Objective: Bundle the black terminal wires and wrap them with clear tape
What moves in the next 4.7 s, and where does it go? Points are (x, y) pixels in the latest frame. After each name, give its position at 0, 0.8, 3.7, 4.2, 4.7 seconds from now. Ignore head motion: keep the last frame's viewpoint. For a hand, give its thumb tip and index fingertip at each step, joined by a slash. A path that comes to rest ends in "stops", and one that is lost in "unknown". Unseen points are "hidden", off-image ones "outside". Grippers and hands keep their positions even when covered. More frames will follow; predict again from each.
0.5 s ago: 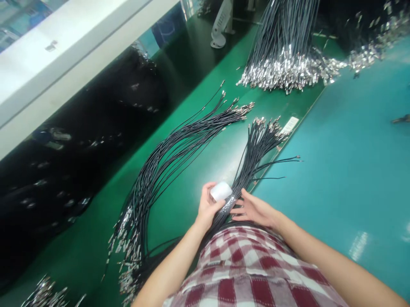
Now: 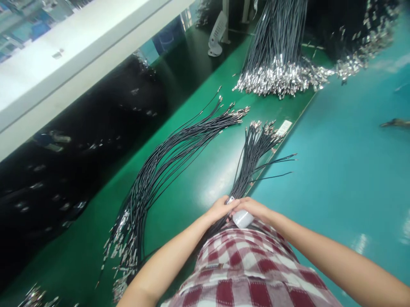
roll of clear tape: (242, 218) (241, 200) hidden hidden outside
taped bundle of black terminal wires: (229, 207) (201, 188) hidden hidden hidden
left hand: (242, 200)/(235, 206) (202, 194)/(202, 183) unknown
right hand: (234, 212)/(233, 214) (231, 192)/(232, 195) unknown

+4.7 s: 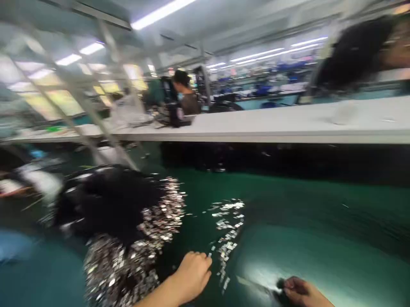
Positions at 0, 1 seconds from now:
thin bunch of black terminal wires: (314, 217) (329, 204)
left hand: (210, 274)/(209, 273) (353, 230)/(340, 199)

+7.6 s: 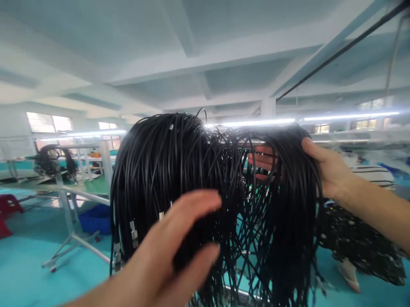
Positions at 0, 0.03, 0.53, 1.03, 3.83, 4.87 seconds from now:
thick bunch of black terminal wires: (293, 166) (293, 165) (297, 162) (318, 160) (402, 155) (408, 167)
left hand: (210, 227)/(214, 181) (210, 227)/(214, 181) (220, 176)/(204, 153) (307, 138)/(295, 127) (255, 171)/(259, 160) (229, 188)/(236, 185)
right hand: (296, 138)/(263, 148) (296, 138)/(262, 148) (301, 137)/(268, 146) (321, 138)/(305, 145) outside/(344, 137) outside/(344, 157)

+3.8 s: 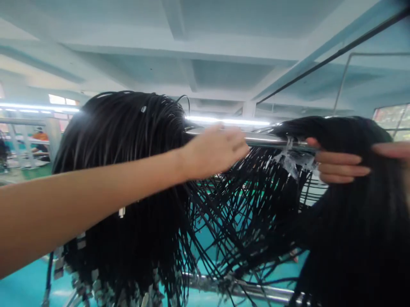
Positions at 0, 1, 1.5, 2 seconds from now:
thick bunch of black terminal wires: (352, 158) (354, 168) (346, 161) (349, 161)
left hand: (236, 166)/(240, 156) (208, 183)/(215, 180) (214, 158)/(216, 153) (200, 187)/(211, 178)
right hand: (366, 145)/(313, 140) (364, 174)/(309, 158) (357, 174)/(314, 159) (362, 174)/(311, 159)

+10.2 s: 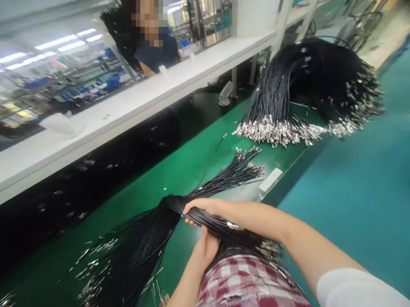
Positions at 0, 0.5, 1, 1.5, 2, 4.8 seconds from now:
thick bunch of black terminal wires: (173, 207) (178, 201) (180, 202) (182, 198) (177, 202) (232, 274)
left hand: (213, 228)/(217, 223) (205, 210)/(210, 211) (208, 216)/(214, 218) (184, 201)/(193, 208) (177, 210)/(189, 203) outside
right hand: (184, 214)/(184, 217) (229, 179)/(224, 190) (242, 228)/(240, 238) (274, 212)/(260, 240) (272, 227)/(257, 248) (323, 144)/(321, 143)

